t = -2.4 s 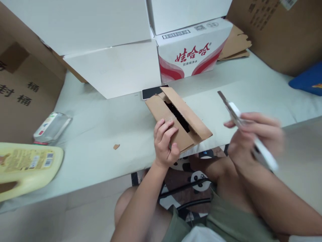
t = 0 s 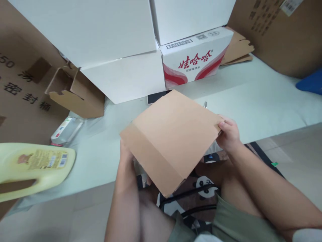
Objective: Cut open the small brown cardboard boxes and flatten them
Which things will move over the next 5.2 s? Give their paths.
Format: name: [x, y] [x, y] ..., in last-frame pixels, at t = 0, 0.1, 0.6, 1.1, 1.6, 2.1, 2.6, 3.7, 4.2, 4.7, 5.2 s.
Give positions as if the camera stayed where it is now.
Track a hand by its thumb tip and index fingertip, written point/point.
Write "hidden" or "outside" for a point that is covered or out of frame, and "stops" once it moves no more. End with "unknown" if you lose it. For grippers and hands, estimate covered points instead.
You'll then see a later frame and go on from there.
white utility knife: [205, 105] [205, 105] [205, 105] [205, 105] [205, 105] [205, 105] [205, 105] [169, 115] [43, 112] [70, 133] [219, 132]
small brown cardboard box: [172, 140] [170, 136] [169, 132] [169, 131] [166, 118] [169, 125] [298, 76] [239, 40] stops
small brown cardboard box: [78, 94] [78, 94] [78, 94] [78, 94] [78, 94] [78, 94] [78, 94] [78, 94] [78, 94] [53, 136] [151, 140]
right hand: [215, 120]/[212, 124] [211, 122]/[209, 122] [199, 120]/[201, 121] [200, 115]/[202, 113] [200, 115]/[196, 119] [196, 127]/[192, 122] [292, 112]/[299, 116] [180, 123]/[182, 115] [76, 116]/[69, 103] [114, 115]/[110, 112] [200, 119]/[200, 110]

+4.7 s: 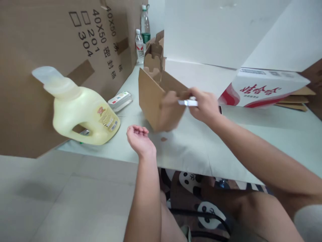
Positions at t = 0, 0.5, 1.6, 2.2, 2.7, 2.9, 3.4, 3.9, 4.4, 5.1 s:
white utility knife: [188, 103] outside outside outside outside outside outside [310, 154] outside outside
small brown cardboard box: [163, 99] [226, 142] [210, 140] [253, 139] [236, 151] [245, 154] [258, 159] [255, 160] [251, 157] [226, 142]
left hand: [132, 125]/[138, 129] [212, 127]/[203, 118] [203, 126]/[198, 122] [231, 148]/[225, 161] [235, 135]/[231, 126] [239, 139]/[236, 127] [241, 142]/[240, 134] [242, 142]/[234, 128] [236, 139]/[228, 125] [215, 123]/[210, 128]
right hand: [190, 104]/[187, 100] [274, 142]/[271, 134] [279, 148]/[255, 145] [305, 163]/[291, 149] [297, 161]/[286, 154] [301, 147]/[301, 151] outside [277, 149]/[261, 141] outside [248, 162]/[243, 148]

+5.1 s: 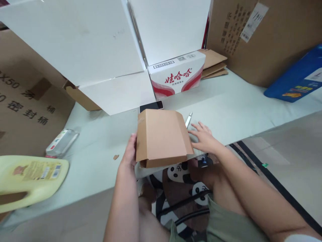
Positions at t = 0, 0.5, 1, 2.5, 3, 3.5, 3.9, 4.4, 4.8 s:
white utility knife: [189, 121] [189, 121] [189, 121] [189, 121] [189, 121] [189, 121] [189, 121] [150, 125] [10, 136]
small brown cardboard box: [163, 137] [167, 137] [158, 128] [159, 136] [162, 127] [270, 46] [206, 58] stops
left hand: [136, 131]/[145, 133] [142, 137]/[134, 130] [129, 134]/[134, 126] [128, 139]/[131, 138] [133, 130]/[135, 127] [133, 132]/[138, 130] [132, 130]/[137, 129] [102, 144]/[108, 142] [76, 157]/[80, 154]
right hand: [189, 144]/[186, 133] [186, 134]/[182, 124] [180, 135]/[182, 129] [190, 126]/[193, 125] [186, 129]/[188, 130] [257, 70]/[260, 74] [191, 118]/[191, 116] [161, 132]/[167, 124] [70, 126]/[79, 128]

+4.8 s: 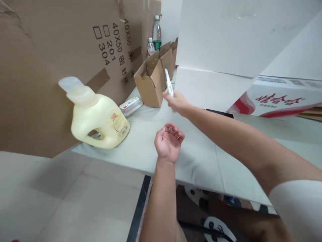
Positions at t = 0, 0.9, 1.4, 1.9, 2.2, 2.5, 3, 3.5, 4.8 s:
white utility knife: [169, 83] [320, 152] outside outside [319, 167] outside outside outside outside
small brown cardboard box: [150, 82] [221, 144] [227, 147] [230, 152] [210, 130] [221, 119] [242, 142] [227, 143] [228, 141]
left hand: [165, 127]/[171, 127] [201, 130]/[200, 124] [226, 132]/[222, 133] [230, 134]/[228, 131] [203, 124]/[203, 120] [219, 128]/[214, 135] [230, 136]/[220, 130] [255, 151]/[256, 143] [258, 153]/[257, 139]
right hand: [162, 95]/[165, 100] [283, 136]/[277, 137] [296, 160]/[286, 152] [298, 171]/[286, 160] [273, 160]/[257, 144] [287, 169]/[278, 143] [318, 179]/[285, 167] [307, 156]/[313, 154] outside/[319, 193]

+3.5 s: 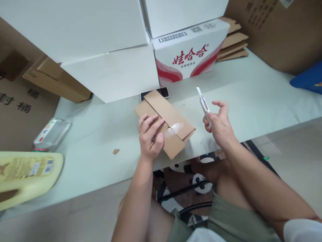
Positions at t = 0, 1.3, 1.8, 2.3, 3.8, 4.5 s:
white utility knife: [204, 106] [217, 158] [217, 127] [207, 110] stops
small brown cardboard box: [165, 124] [166, 121] [165, 122] [163, 113] [153, 116] hidden
left hand: [160, 132]/[165, 122] [165, 132]/[162, 118] [159, 135]/[157, 123] [141, 132]/[136, 123] [114, 128]/[123, 124] [125, 126]/[130, 125]
right hand: [204, 113]/[210, 107] [199, 146]/[192, 153] [204, 127]/[202, 118] [189, 130]/[185, 119] [193, 119]/[195, 124] unknown

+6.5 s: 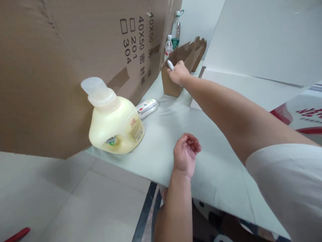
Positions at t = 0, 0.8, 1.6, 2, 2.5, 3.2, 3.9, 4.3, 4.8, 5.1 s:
white utility knife: [171, 65] outside outside outside outside outside outside outside outside outside
small brown cardboard box: [174, 77] [312, 168] outside outside outside [312, 157] outside hidden outside outside
left hand: [188, 136]/[192, 141] [191, 141]/[188, 133] [292, 160]/[267, 143] [283, 156]/[254, 144] [276, 159]/[271, 142] [233, 135]/[230, 132] [293, 173]/[273, 187] [292, 161]/[278, 141] [313, 176]/[301, 156] [318, 177]/[302, 156]
right hand: [166, 70]/[169, 73] outside outside outside outside outside outside outside outside outside

